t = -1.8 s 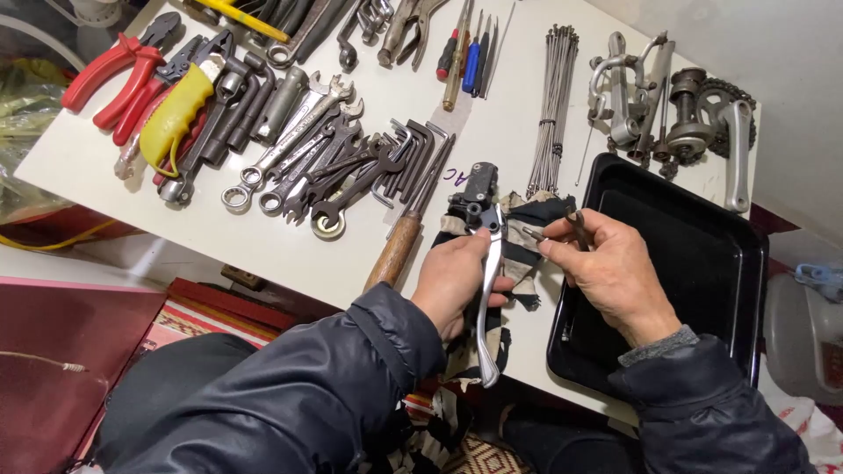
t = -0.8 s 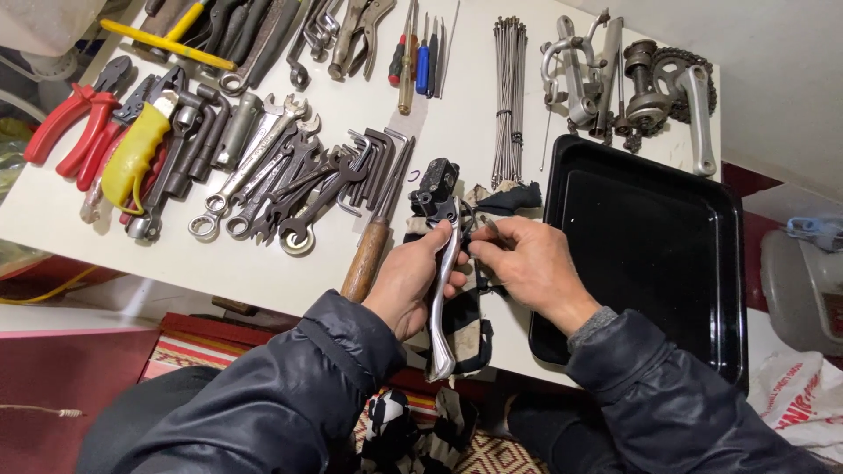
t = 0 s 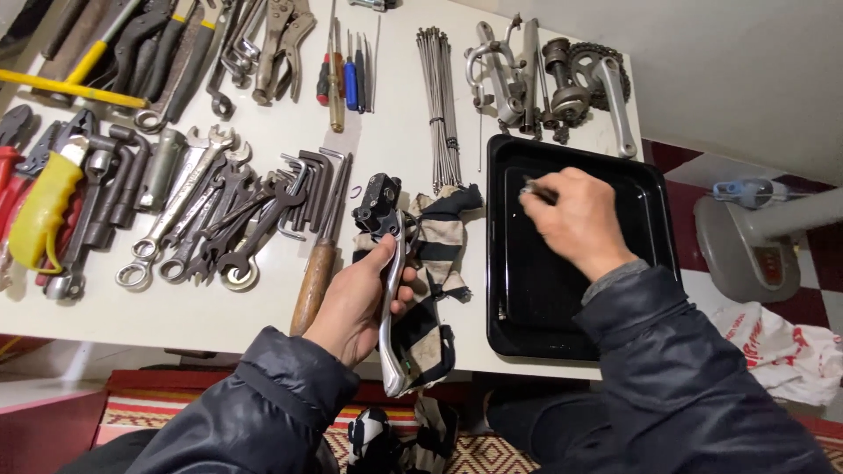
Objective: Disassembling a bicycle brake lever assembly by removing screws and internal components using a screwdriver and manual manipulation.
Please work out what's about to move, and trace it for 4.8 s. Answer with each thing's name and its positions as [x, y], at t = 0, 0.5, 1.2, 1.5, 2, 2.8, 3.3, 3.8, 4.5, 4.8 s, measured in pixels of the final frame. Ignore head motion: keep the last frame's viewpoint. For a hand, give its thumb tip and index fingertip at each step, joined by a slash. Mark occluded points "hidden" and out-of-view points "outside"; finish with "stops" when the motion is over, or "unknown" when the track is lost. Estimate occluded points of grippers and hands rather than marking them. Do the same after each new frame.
small silver pivot bolt: [535, 191] [544, 214] [556, 211] [549, 200] stops
short brass-coloured fitting: [503, 313] [503, 313] [503, 313] [503, 313] [510, 311] [581, 206] [576, 205] [557, 200] stops
left hand: [387, 236]/[405, 261] [387, 237]/[403, 261] [387, 237]/[403, 261] [386, 235]/[404, 259] [388, 233]/[402, 260] [388, 235]/[401, 259] [396, 245]/[397, 252] stops
right hand: [528, 196]/[534, 189] [549, 225]/[549, 211] [559, 227]/[557, 203] [521, 293]/[518, 256] [503, 329]/[493, 295] [578, 224]/[582, 195] [582, 225]/[585, 190] [445, 266]/[438, 254] [396, 281]/[406, 269] [397, 292]/[410, 267]

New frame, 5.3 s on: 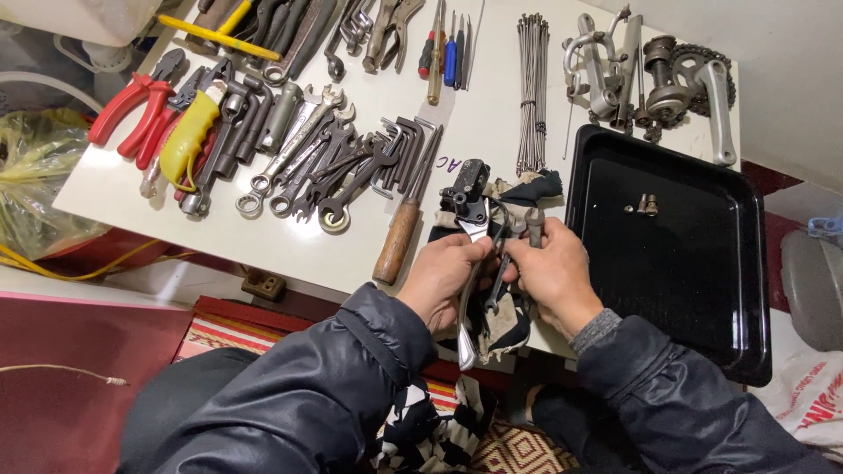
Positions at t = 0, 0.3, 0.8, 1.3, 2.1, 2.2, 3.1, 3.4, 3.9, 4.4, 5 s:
black brake lever housing with cable: [468, 188] [467, 188] [462, 184] [466, 173] [471, 168] [473, 169] [474, 176] stops
silver brake lever blade: [469, 287] [471, 285] [493, 274] [493, 261] [619, 257] [644, 256] [724, 274] [729, 272] [732, 264] [757, 266] [729, 258]
pair of small wrenches: [519, 250] [504, 240] [510, 248] [515, 256] stops
left hand: [486, 239]/[483, 247] [486, 239]/[482, 245] [494, 236]/[476, 249] [483, 187]/[444, 188] [488, 179]/[449, 179] [491, 184]/[449, 179] [496, 192]/[451, 170] stops
right hand: [510, 246]/[512, 245] [510, 246]/[527, 203] [479, 288]/[504, 236] [485, 287]/[495, 240] [609, 271]/[610, 224] [631, 267]/[633, 223] [713, 285]/[727, 263] [715, 279]/[734, 259] [709, 273]/[732, 256] [740, 268]/[750, 258] [724, 268]/[730, 261]

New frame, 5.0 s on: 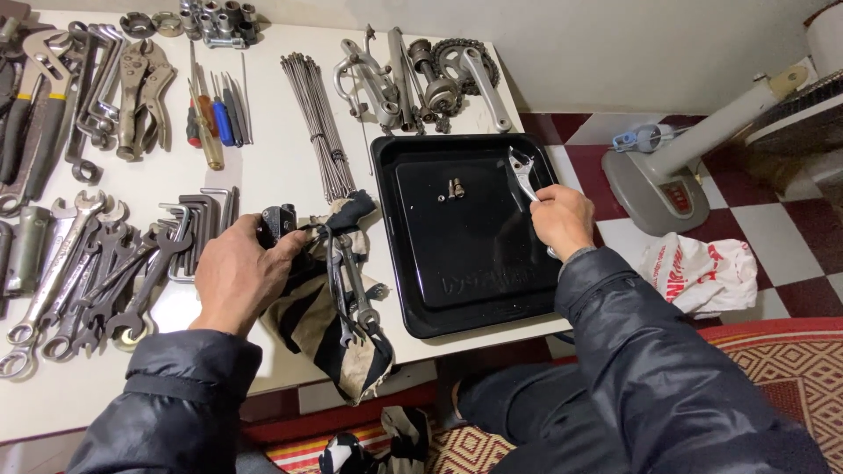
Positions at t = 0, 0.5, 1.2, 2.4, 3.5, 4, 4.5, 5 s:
black brake lever housing with cable: [278, 224] [280, 221] [254, 225] [273, 252] [293, 242] [202, 258] [29, 275] [65, 258]
silver brake lever blade: [532, 196] [528, 202] [487, 212] stops
wooden-handled screwdriver: [214, 208] [214, 208] [214, 208] [214, 208] [214, 208] [214, 208] [214, 208] [226, 279]
left hand: [301, 234]/[263, 225] [305, 233]/[269, 235] [266, 227]/[254, 231] [235, 246]/[274, 249] [269, 252]/[284, 232] [160, 250]/[213, 230] outside/[33, 244] outside/[81, 239]
right hand: [538, 204]/[543, 196] [532, 207]/[540, 197] [320, 277]/[324, 253] [308, 269]/[312, 236] [336, 235]/[328, 236] [344, 291]/[335, 292] [230, 323]/[244, 288] [206, 277]/[219, 260]

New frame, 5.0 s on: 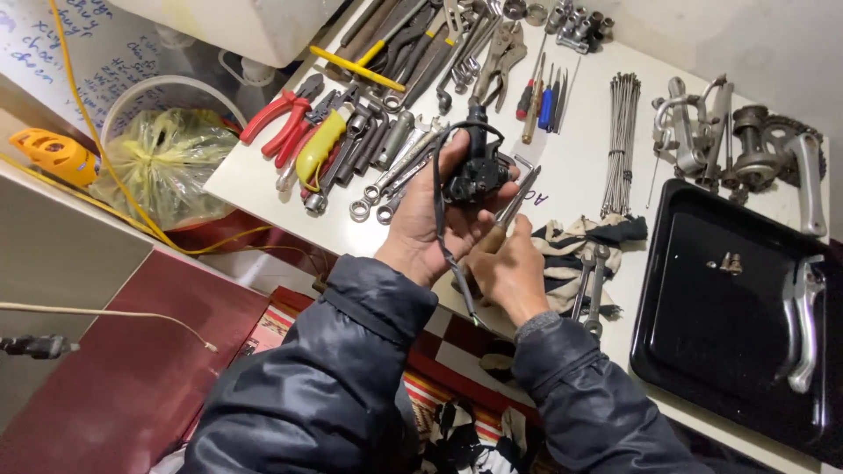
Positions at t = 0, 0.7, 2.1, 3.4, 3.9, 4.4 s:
black brake lever housing with cable: [477, 167] [508, 189] [521, 189] [531, 182] [523, 187] [508, 199]
wooden-handled screwdriver: [497, 234] [640, 366] [624, 377] [615, 385] [609, 380] [645, 333]
left hand: [452, 129]/[487, 159] [490, 169]/[520, 170] [505, 174]/[528, 163] [524, 184]/[540, 171] [519, 185]/[536, 178] [491, 176]/[513, 185]
right hand: [499, 226]/[507, 219] [665, 432]/[667, 365] [664, 435]/[650, 377] [646, 448]/[642, 388] [618, 439]/[634, 386] [733, 384]/[731, 362]

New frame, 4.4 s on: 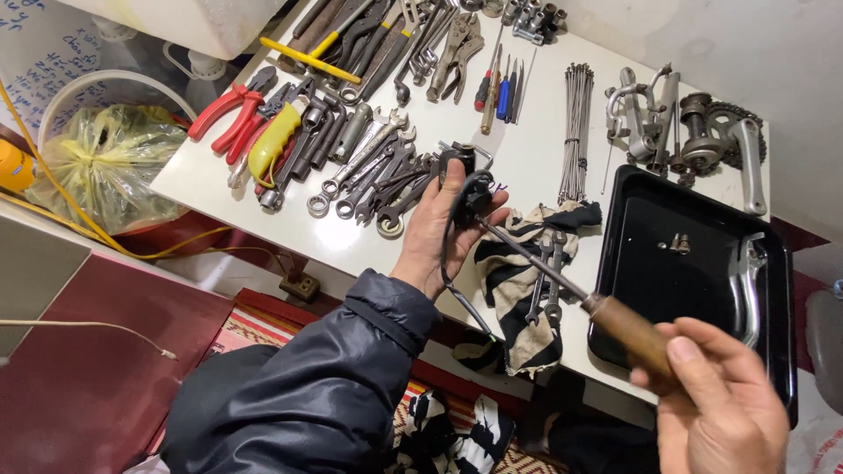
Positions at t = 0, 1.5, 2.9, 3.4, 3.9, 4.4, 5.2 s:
black brake lever housing with cable: [468, 188] [475, 215] [477, 217] stops
wooden-handled screwdriver: [603, 311] [605, 286] [606, 291] [609, 292] [612, 289] [615, 291] [625, 289]
left hand: [449, 165]/[472, 174] [455, 186]/[476, 197] [453, 183]/[476, 201] [455, 184]/[476, 200] stops
right hand: [683, 352]/[681, 332] [669, 343]/[727, 278] [674, 340]/[723, 284] [672, 340]/[728, 280] [672, 339]/[734, 274] [674, 353]/[741, 279] [686, 349]/[737, 284]

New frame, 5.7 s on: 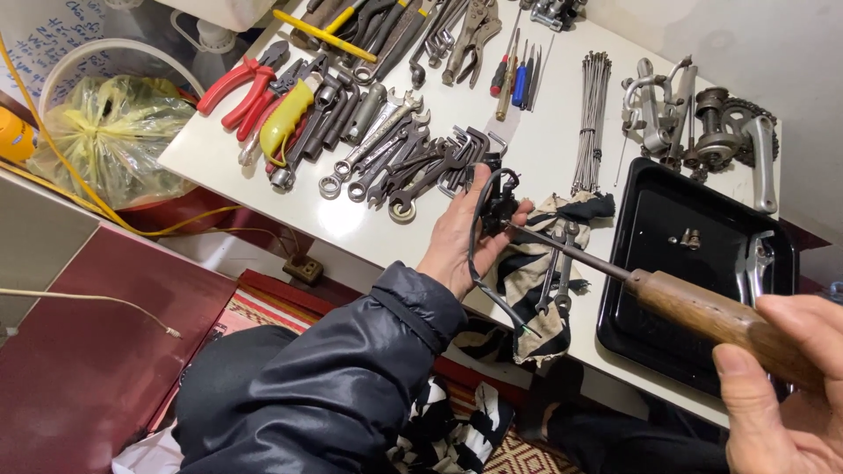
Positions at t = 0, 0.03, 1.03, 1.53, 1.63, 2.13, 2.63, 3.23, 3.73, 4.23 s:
black brake lever housing with cable: [497, 204] [496, 204] [497, 185] [488, 177] [489, 178] [499, 181] [513, 199] [541, 210] [552, 229] [552, 242]
wooden-handled screwdriver: [648, 286] [648, 286] [667, 294] [602, 249] [582, 247] [538, 256] [553, 274] [573, 299] stops
left hand: [475, 168]/[491, 188] [475, 168]/[491, 188] [506, 225]/[502, 187] [500, 214]/[494, 187] [498, 216]/[492, 189] [506, 224]/[506, 189] [514, 217]/[515, 212] [557, 243]/[539, 218] [573, 211]/[548, 225] [539, 201]/[562, 226]
right hand: [723, 357]/[773, 312] [723, 358]/[773, 313] [754, 359]/[816, 316] [613, 290]/[641, 271] [588, 285]/[613, 267] [517, 297]/[533, 263] [536, 245]/[545, 222] [573, 250]/[574, 244] [662, 236]/[667, 234] [668, 235]/[672, 229]

